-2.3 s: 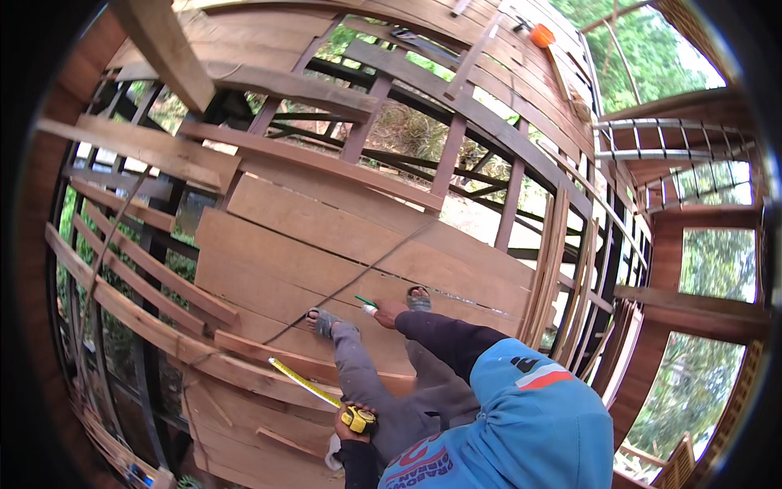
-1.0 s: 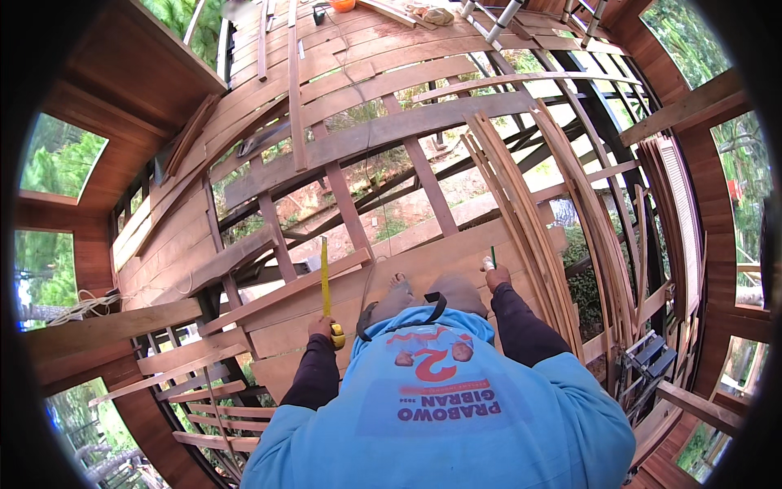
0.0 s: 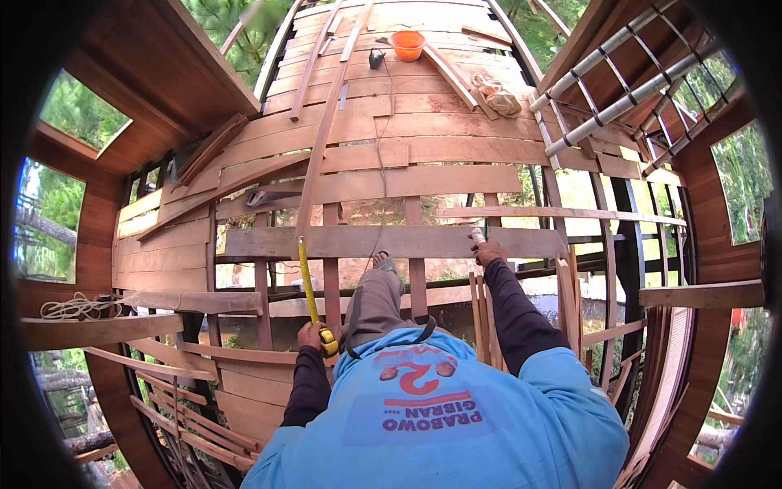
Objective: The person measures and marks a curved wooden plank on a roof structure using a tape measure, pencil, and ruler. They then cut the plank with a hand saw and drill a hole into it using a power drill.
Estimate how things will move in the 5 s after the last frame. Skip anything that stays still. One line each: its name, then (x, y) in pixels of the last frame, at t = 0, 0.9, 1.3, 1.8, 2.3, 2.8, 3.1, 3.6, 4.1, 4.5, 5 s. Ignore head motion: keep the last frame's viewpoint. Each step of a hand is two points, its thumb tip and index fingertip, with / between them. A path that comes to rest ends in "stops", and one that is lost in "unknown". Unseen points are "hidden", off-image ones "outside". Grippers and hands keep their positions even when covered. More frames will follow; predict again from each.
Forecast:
yellow tape measure: (326, 341) (346, 134) (327, 98) (316, 64) (316, 48) (331, 69) (338, 87) (328, 103) (345, 90) (346, 101) (357, 98)
green pencil: (485, 230) (345, 101) (357, 26) (333, 21) (343, 11) (344, 36) (342, 59) (357, 37) (357, 48) (365, 44) (367, 45)
left hand: (317, 322)/(323, 326) (345, 122)/(351, 126) (326, 104)/(330, 110) (317, 66)/(320, 70) (317, 61)/(320, 66) (333, 74)/(336, 77) (338, 83)/(341, 86) (332, 112)/(335, 116) (345, 86)/(347, 89) (348, 104)/(350, 108) (356, 94)/(358, 97)
right hand: (474, 233)/(469, 237) (335, 103)/(339, 115) (347, 29)/(347, 36) (326, 23)/(327, 32) (336, 11)/(338, 18) (338, 37)/(339, 44) (337, 60)/(338, 66) (352, 39)/(351, 44) (352, 51)/(351, 53) (360, 46)/(360, 48) (362, 48)/(363, 48)

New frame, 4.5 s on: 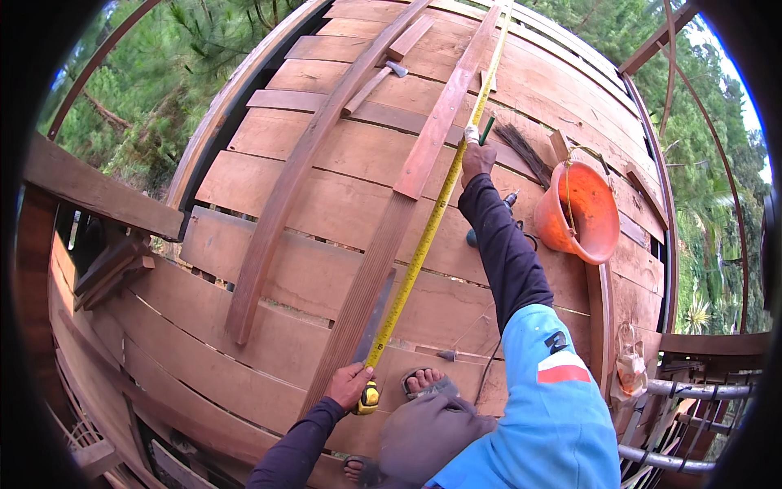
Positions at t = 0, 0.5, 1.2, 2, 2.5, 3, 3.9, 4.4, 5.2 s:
yellow tape measure: (368, 397) (401, 355) (400, 364) (333, 463) (329, 481) (325, 487) stops
green pencil: (486, 131) (485, 128) (481, 144) (436, 160) (329, 361) (332, 366) (382, 282) (360, 306) (352, 326)
left hand: (371, 367)/(373, 375) (402, 324)/(404, 334) (401, 334)/(403, 343) (336, 433)/(339, 442) (322, 451)/(324, 458) (316, 461)/(318, 468) (314, 464)/(313, 473) stops
right hand: (470, 130)/(466, 133) (467, 130)/(470, 133) (462, 145)/(466, 148) (416, 164)/(405, 169) (309, 357)/(312, 355) (313, 366)/(317, 361) (360, 289)/(361, 293) (347, 339)/(350, 323) (339, 360)/(352, 344)

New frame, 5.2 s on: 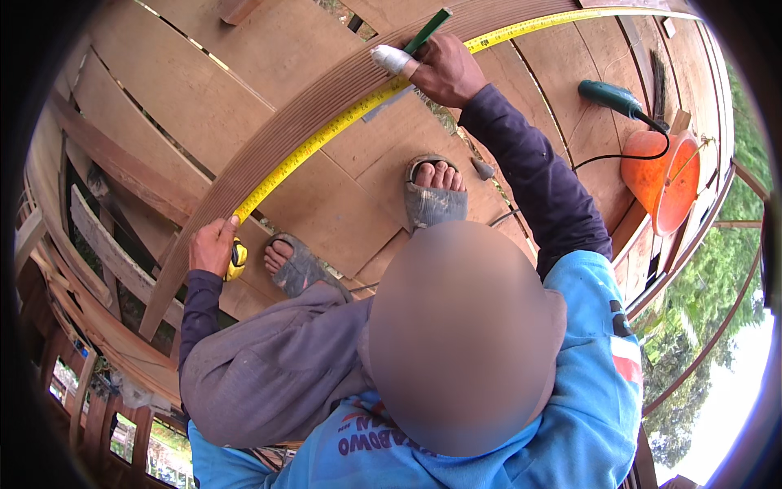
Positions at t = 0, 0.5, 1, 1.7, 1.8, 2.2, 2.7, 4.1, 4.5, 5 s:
yellow tape measure: (236, 258) (235, 258) (235, 257) (235, 258) (235, 257) (236, 260) (237, 256) (267, 219) (313, 118) (273, 148)
green pencil: (424, 34) (420, 36) (422, 38) (426, 41) (426, 42) (430, 43) (434, 49) hidden hidden hidden
left hand: (234, 217)/(226, 233) (234, 217)/(225, 234) (234, 217)/(225, 234) (234, 216)/(225, 233) (234, 216)/(224, 233) (234, 217)/(224, 234) (235, 216)/(225, 233) (304, 166)/(296, 181) (359, 77)/(348, 103) (348, 115)/(339, 133)
right hand: (378, 61)/(397, 62) (375, 64)/(404, 69) (376, 67)/(400, 68) (377, 66)/(396, 64) (376, 67)/(393, 62) (389, 67)/(392, 49) (382, 67)/(387, 54) (580, 34)/(536, 16) (652, 3)/outside (631, 1)/outside

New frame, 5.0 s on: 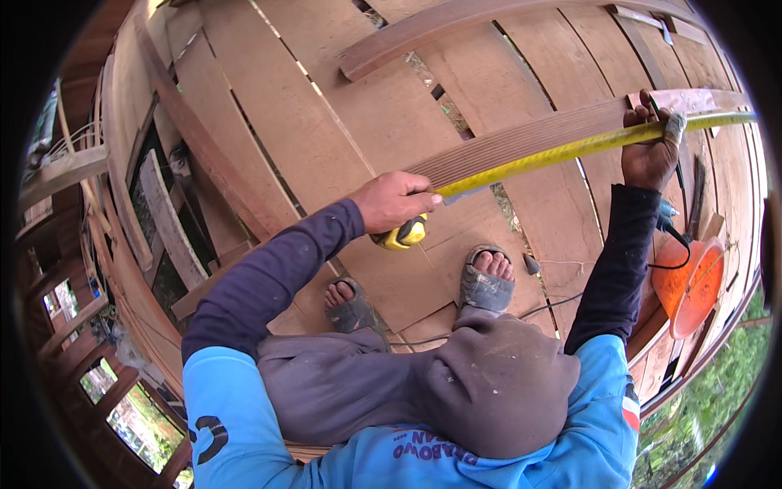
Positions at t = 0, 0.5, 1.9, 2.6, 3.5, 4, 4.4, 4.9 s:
yellow tape measure: (403, 231) (383, 218) (256, 170) stops
green pencil: hidden hidden (506, 193) (539, 210) (474, 208) (473, 190) (481, 202) (482, 201)
metal try square ruler: (464, 196) (464, 196) (467, 195) (511, 221) (431, 151) (435, 130) (434, 130) (426, 128)
left hand: (435, 201)/(423, 212) (420, 175)/(426, 181) (295, 127)/(288, 118) (492, 236)/(520, 216) (411, 107)/(406, 116) (445, 165)/(438, 123) (442, 157)/(426, 117) (443, 154)/(437, 151)
right hand: (671, 116)/(652, 104) (421, 151)/(410, 145) (492, 183)/(492, 185) (526, 211)/(520, 214) (458, 219)/(454, 221) (448, 197)/(446, 200) (455, 201)/(454, 201) (453, 201)/(455, 203)

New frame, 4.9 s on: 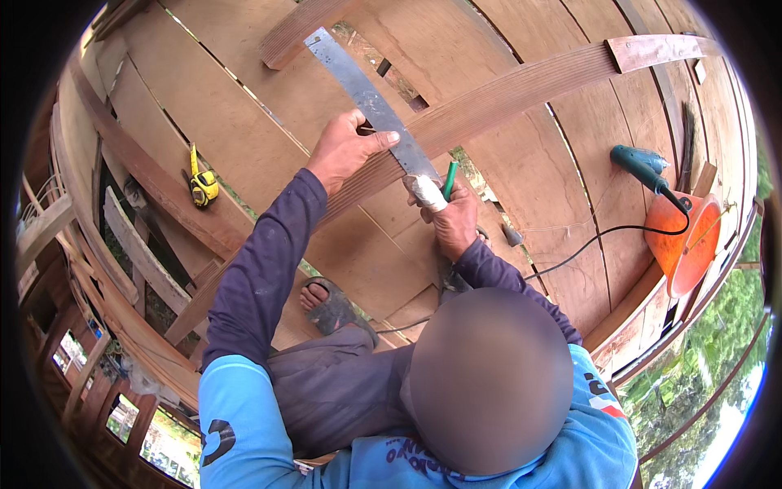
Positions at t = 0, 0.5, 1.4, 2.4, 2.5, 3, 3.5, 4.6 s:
green pencil: (450, 180) (449, 180) (450, 180) (451, 180) (451, 180) (504, 181) (464, 139) (456, 155)
metal try square ruler: (373, 105) (374, 106) (377, 107) (377, 105) (376, 105) (383, 111) (389, 113) (391, 117)
right hand: (415, 185)/(419, 185) (419, 185)/(415, 182) (420, 184)/(419, 183) (419, 185)/(420, 184) (418, 185)/(419, 184) (499, 168)/(482, 161) (447, 143)/(446, 121) (448, 167)/(438, 142)

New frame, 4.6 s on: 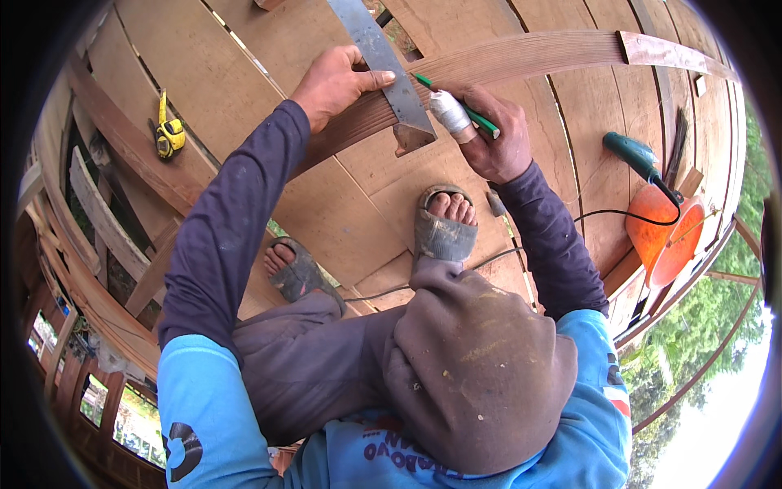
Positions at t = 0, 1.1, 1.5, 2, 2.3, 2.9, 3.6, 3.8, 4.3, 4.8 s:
green pencil: (457, 105) (486, 147) (497, 152) (449, 153) (438, 143) (418, 108) (422, 94) (421, 96) (422, 95) (448, 104)
metal try square ruler: (385, 64) (436, 57) (452, 54) (388, 60) (358, 46) (364, 35) (364, 26) (365, 23) (363, 21) (367, 27)
long grooved wooden plank: (434, 76) (434, 76) (425, 90) (466, 95) (447, 76) (422, 49) (436, 50) (441, 50) (447, 51) (438, 51)
left hand: (394, 76)/(385, 72) (391, 87)/(373, 67) (360, 137)/(332, 99) (351, 165)/(331, 133) (340, 150)/(323, 116) (327, 110)/(323, 61) (391, 124)/(386, 30) (389, 125)/(383, 30) (388, 122)/(382, 29) (387, 112)/(381, 31)
right hand: (447, 118)/(440, 89) (449, 157)/(454, 146) (470, 164)/(473, 151) (418, 161)/(416, 156) (409, 160)/(410, 151) (388, 113)/(390, 108) (381, 93)/(396, 93) (381, 94)/(396, 93) (378, 94)/(395, 93) (431, 83)/(418, 73)

